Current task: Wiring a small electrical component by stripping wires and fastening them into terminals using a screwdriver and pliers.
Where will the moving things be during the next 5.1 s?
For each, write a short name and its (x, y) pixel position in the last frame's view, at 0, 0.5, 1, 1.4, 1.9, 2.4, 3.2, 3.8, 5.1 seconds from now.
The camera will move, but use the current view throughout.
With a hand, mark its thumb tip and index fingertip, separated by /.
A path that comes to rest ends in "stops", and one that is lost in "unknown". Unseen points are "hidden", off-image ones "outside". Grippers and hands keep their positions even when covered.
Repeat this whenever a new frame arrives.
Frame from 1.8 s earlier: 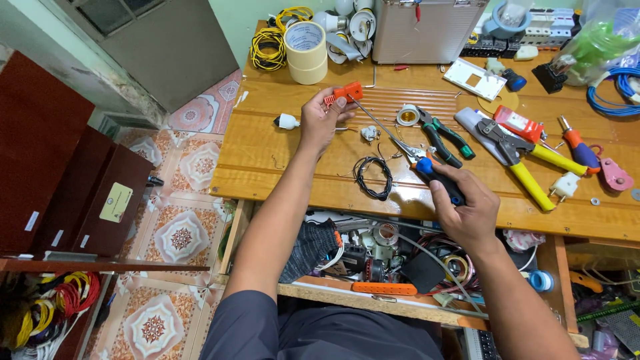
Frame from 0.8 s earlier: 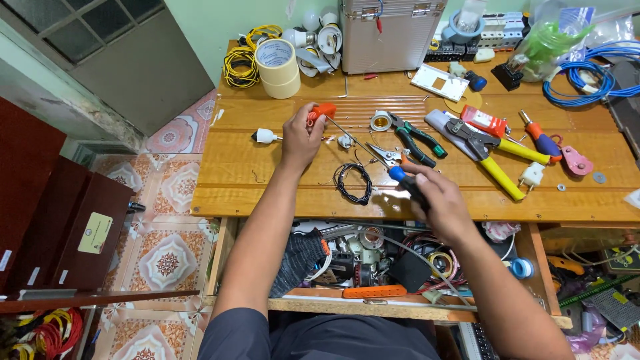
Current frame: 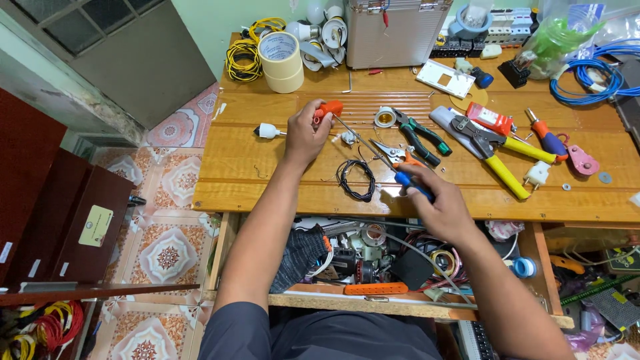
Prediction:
blue and black handled screwdriver: (399, 176) (396, 177) (390, 166) (403, 146) (398, 134) (398, 133) (396, 137) (388, 133) (397, 130)
right hand: (410, 191)/(398, 163) (406, 190)/(394, 166) (408, 183)/(394, 167) (419, 148)/(416, 125) (415, 142)/(431, 119) (409, 147)/(418, 121) (405, 140)/(413, 122) (400, 142)/(410, 115) (415, 136)/(413, 134)

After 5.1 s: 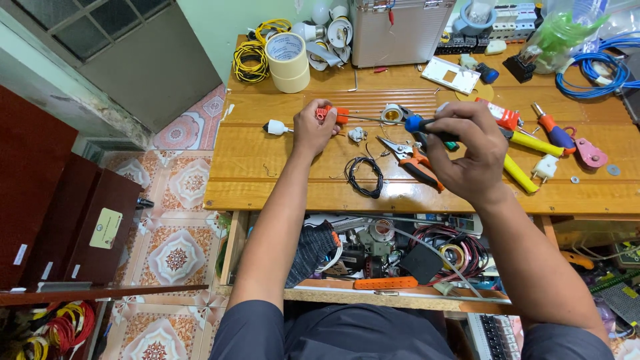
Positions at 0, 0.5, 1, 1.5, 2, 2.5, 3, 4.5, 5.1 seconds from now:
blue and black handled screwdriver: (411, 123) (436, 126) (523, 132) (501, 152) (489, 156) stops
left hand: (333, 111)/(332, 104) (334, 108)/(332, 107) (337, 114)/(331, 108) (338, 117)/(335, 106) (337, 124)/(328, 109) (334, 129)/(328, 111) stops
right hand: (429, 129)/(428, 126) (464, 131)/(466, 127) (544, 145)/(552, 137) (499, 179)/(503, 169) (479, 183)/(485, 170) (365, 138)/(365, 119) (337, 132)/(332, 111) (347, 116)/(344, 102) (338, 130)/(337, 113)

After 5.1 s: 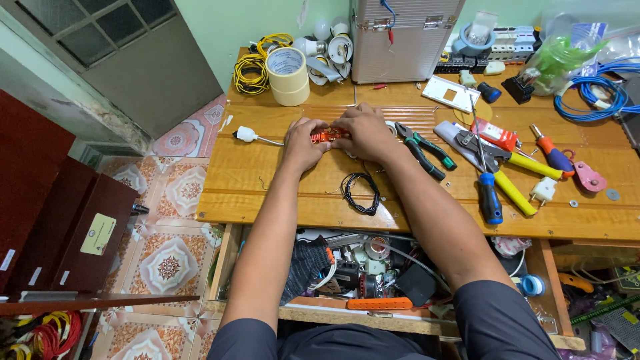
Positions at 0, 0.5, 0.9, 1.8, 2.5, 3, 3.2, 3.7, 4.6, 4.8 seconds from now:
white lamp holder with short wire: (245, 134) (245, 134) (247, 134) (255, 137) (259, 135) (250, 139) (256, 139) (255, 137) (254, 133) (255, 131)
left hand: (329, 146)/(327, 125) (313, 132)/(315, 120) (296, 148)/(297, 141) (310, 138)/(311, 133) (316, 141)/(317, 132) (309, 137)/(305, 131) (305, 130)/(312, 125) (310, 136)/(312, 131) stops

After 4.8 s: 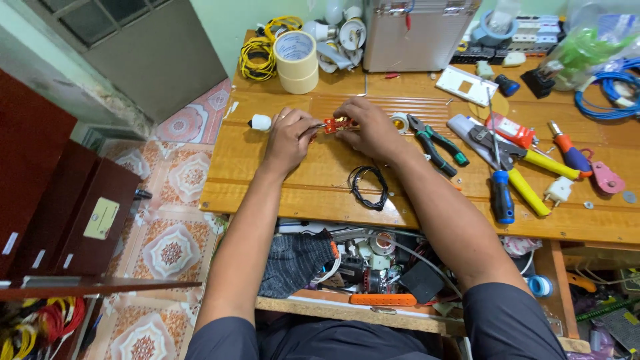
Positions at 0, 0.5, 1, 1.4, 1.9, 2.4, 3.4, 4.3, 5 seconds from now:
orange socket body with brass terminals: (336, 125) (337, 137) stops
white lamp holder with short wire: (260, 123) (261, 125) (271, 132) (302, 118) (332, 144) (311, 122) (293, 119) (301, 140) (318, 139)
left hand: (318, 128)/(322, 126) (320, 126)/(321, 124) (332, 131)/(327, 125) (322, 128)/(298, 98) (344, 147)/(338, 127) (312, 135)/(303, 108) (272, 120)/(278, 113) (320, 131)/(313, 129) (331, 136)/(331, 128)
right hand: (339, 135)/(337, 116) (338, 145)/(339, 127) (337, 130)/(335, 125) (351, 113)/(351, 104) (345, 117)/(344, 109) (343, 118)/(342, 116) (346, 117)/(348, 110) (355, 109)/(359, 102) (343, 129)/(344, 116)

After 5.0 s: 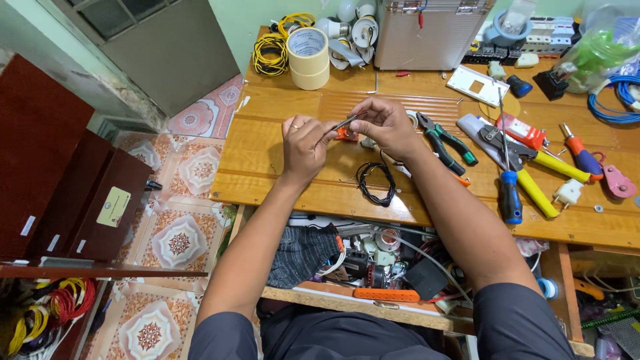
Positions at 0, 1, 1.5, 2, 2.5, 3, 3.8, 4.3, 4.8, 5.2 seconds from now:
white lamp holder with short wire: (325, 135) (341, 135) (341, 136) (329, 139) (323, 143) (323, 158) (323, 188) (363, 164) (361, 162) (363, 167)
green and black handled pliers: (442, 139) (442, 139) (442, 139) (442, 139) (442, 139) (442, 139) (442, 139) (442, 139) (443, 129) (449, 161)
left hand: (339, 132)/(338, 125) (348, 139)/(343, 132) (346, 141)/(342, 132) (336, 136)/(340, 129) (337, 135)/(339, 129) (336, 131)/(337, 122) (326, 120)/(330, 116) (366, 166)/(376, 159) (363, 164)/(374, 158) (368, 168)/(378, 160)
right hand: (351, 126)/(352, 113) (353, 114)/(358, 102) (352, 116)/(354, 110) (342, 127)/(345, 123) (345, 128)/(355, 116) (345, 128)/(357, 110) (523, 168)/(537, 154) (435, 155)/(453, 138) (445, 142)/(456, 133) (442, 175)/(463, 180)

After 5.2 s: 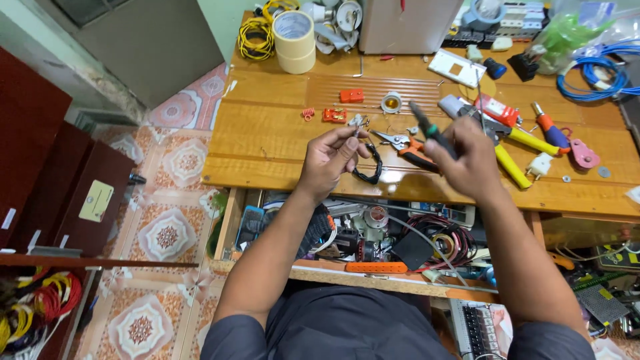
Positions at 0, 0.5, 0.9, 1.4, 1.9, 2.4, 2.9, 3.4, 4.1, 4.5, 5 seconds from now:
white lamp holder with short wire: (352, 137) (369, 158) (370, 161) (372, 155) (361, 139) (363, 151) (305, 158) (316, 157) (323, 165) (306, 139) (304, 127)
green and black handled pliers: (432, 132) (413, 163) (414, 165) (415, 163) (412, 166) (413, 164) (423, 158) (420, 151) (419, 141) (420, 147) (415, 160)
left hand: (357, 137)/(366, 130) (375, 157)/(382, 149) (378, 161)/(386, 154) (378, 157)/(384, 151) (361, 139)/(374, 139) (369, 153)/(374, 150) (368, 153)/(372, 155) (386, 171)/(385, 170) (388, 170)/(392, 165) (375, 156)/(372, 153) (356, 146)/(373, 154)
right hand: (426, 145)/(445, 149) (405, 173)/(426, 170) (410, 172)/(428, 170) (413, 170)/(430, 170) (409, 176)/(427, 178) (408, 175)/(429, 175) (415, 171)/(430, 174) (394, 172)/(412, 166) (397, 156)/(406, 159) (419, 170)/(434, 164) (419, 175)/(441, 162)

